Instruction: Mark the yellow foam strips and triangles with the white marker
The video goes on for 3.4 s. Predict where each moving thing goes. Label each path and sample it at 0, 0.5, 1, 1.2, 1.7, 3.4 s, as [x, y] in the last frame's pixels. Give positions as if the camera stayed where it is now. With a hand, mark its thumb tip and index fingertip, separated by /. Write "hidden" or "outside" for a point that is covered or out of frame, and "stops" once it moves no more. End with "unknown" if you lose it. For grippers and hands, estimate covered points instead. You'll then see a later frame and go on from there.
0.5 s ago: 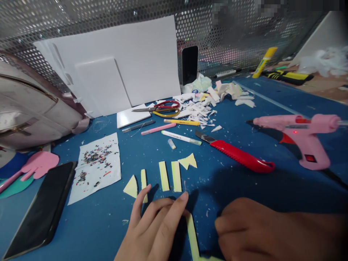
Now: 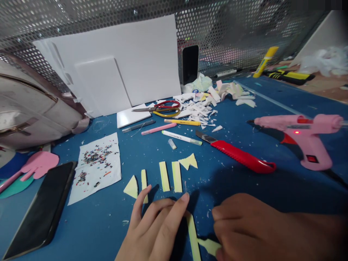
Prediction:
pale yellow marker: [212, 247] [206, 239] [222, 238] [229, 237] [248, 236] hidden
left hand: [184, 253]/[186, 195] outside/[177, 188] [196, 256]/[178, 188] outside/[177, 187] outside/[179, 188] outside/[181, 189]
right hand: outside [223, 249]/outside outside outside [217, 220]/[222, 239] unknown

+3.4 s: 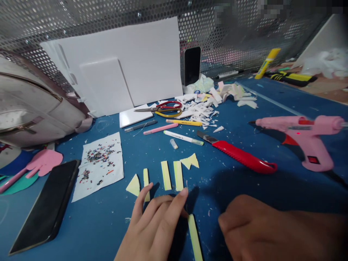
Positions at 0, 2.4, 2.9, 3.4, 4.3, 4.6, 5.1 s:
pale yellow marker: hidden [209, 250] [207, 241] [207, 246] [206, 256] [221, 259] outside
yellow foam strip: [195, 239] [158, 178] stops
yellow foam strip: [146, 183] hidden hidden [191, 240] [188, 240] stops

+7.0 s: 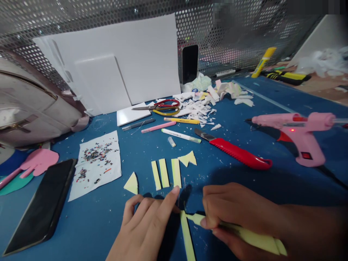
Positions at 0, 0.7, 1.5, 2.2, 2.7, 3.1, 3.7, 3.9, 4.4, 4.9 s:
pale yellow marker: [242, 233] [246, 203] [244, 205] [247, 192] [233, 235] [227, 229] [232, 233] [231, 225] [232, 228] [228, 220]
yellow foam strip: [187, 236] [147, 176] stops
yellow foam triangle: [132, 184] [132, 184] [131, 185] [184, 241] [181, 239] [184, 238] [182, 238] [183, 238] stops
left hand: [175, 236]/[176, 188] [141, 186]/[119, 136] [132, 185]/[129, 145] [164, 242]/[192, 205] [164, 243]/[172, 185] [175, 251]/[168, 182] [171, 243]/[171, 184] [169, 246]/[172, 185] stops
right hand: [213, 223]/[219, 236] [224, 190]/[223, 204] [221, 194]/[219, 208] [227, 176]/[221, 190] [216, 241]/[205, 236] [212, 234]/[201, 228] [212, 235]/[209, 238] [211, 230]/[209, 235] [211, 228]/[216, 239] [204, 223]/[217, 235]

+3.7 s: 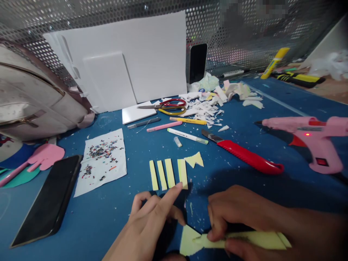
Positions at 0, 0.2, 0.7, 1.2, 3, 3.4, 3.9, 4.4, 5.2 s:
pale yellow marker: [243, 240] [242, 232] [243, 234] [240, 226] [240, 230] [243, 230] [248, 238] [252, 243] [252, 247]
yellow foam triangle: [189, 241] [190, 242] [191, 243] [192, 243] [195, 250] [194, 249] [194, 250] [195, 253] [194, 254]
left hand: [178, 245]/[179, 185] [175, 248]/[180, 187] [174, 249]/[183, 188] [172, 247]/[182, 188] [174, 245]/[187, 191] [171, 246]/[187, 190] [172, 246]/[187, 188] [174, 252]/[188, 191] [174, 250]/[189, 192]
right hand: [222, 240]/[218, 243] [221, 235]/[218, 240] [221, 233]/[226, 245] [214, 228]/[227, 240] [216, 225]/[223, 232] [216, 221]/[226, 234] [225, 231]/[228, 241] [228, 234]/[229, 247] [230, 245]/[226, 260]

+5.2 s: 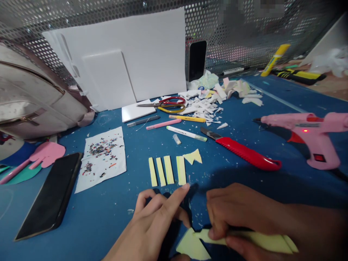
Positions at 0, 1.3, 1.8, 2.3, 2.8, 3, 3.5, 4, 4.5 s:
pale yellow marker: [248, 239] [248, 229] [258, 241] [256, 243] [250, 245] [249, 245] [250, 248] [254, 247] [250, 235]
left hand: [173, 243]/[187, 187] [172, 242]/[186, 187] [178, 242]/[186, 187] [172, 237]/[189, 187] [177, 239]/[190, 192] [180, 238]/[190, 191] [181, 239]/[190, 192] [179, 240]/[191, 192] [181, 238]/[190, 191]
right hand: [226, 238]/[222, 252] [225, 222]/[224, 234] [230, 244]/[231, 256] [231, 244]/[231, 253] [230, 259]/[224, 258] outside [229, 260]/[222, 257] [230, 257]/[230, 260] [229, 236]/[235, 254]

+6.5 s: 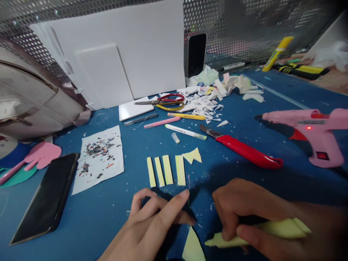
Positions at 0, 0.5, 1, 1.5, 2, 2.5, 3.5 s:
pale yellow marker: [259, 233] [260, 238] [272, 239] [228, 192] [232, 140] [247, 142] [211, 177]
yellow foam triangle: [193, 247] [201, 250] [193, 243] [137, 186] stops
translucent marker cap: [176, 138] [176, 138] [176, 138] [176, 138] [166, 138] [156, 138] [151, 164]
left hand: [187, 259]/[184, 192] outside/[187, 193] [175, 242]/[184, 190] [126, 190]/[121, 153] [168, 146]/[179, 143] [176, 141]/[173, 137] [157, 173]/[163, 166]
right hand: [225, 228]/[230, 240] [236, 242]/[232, 248] [253, 235]/[245, 248] [215, 207]/[198, 198] [210, 135]/[202, 146] [231, 131]/[220, 145] [201, 189]/[188, 203]

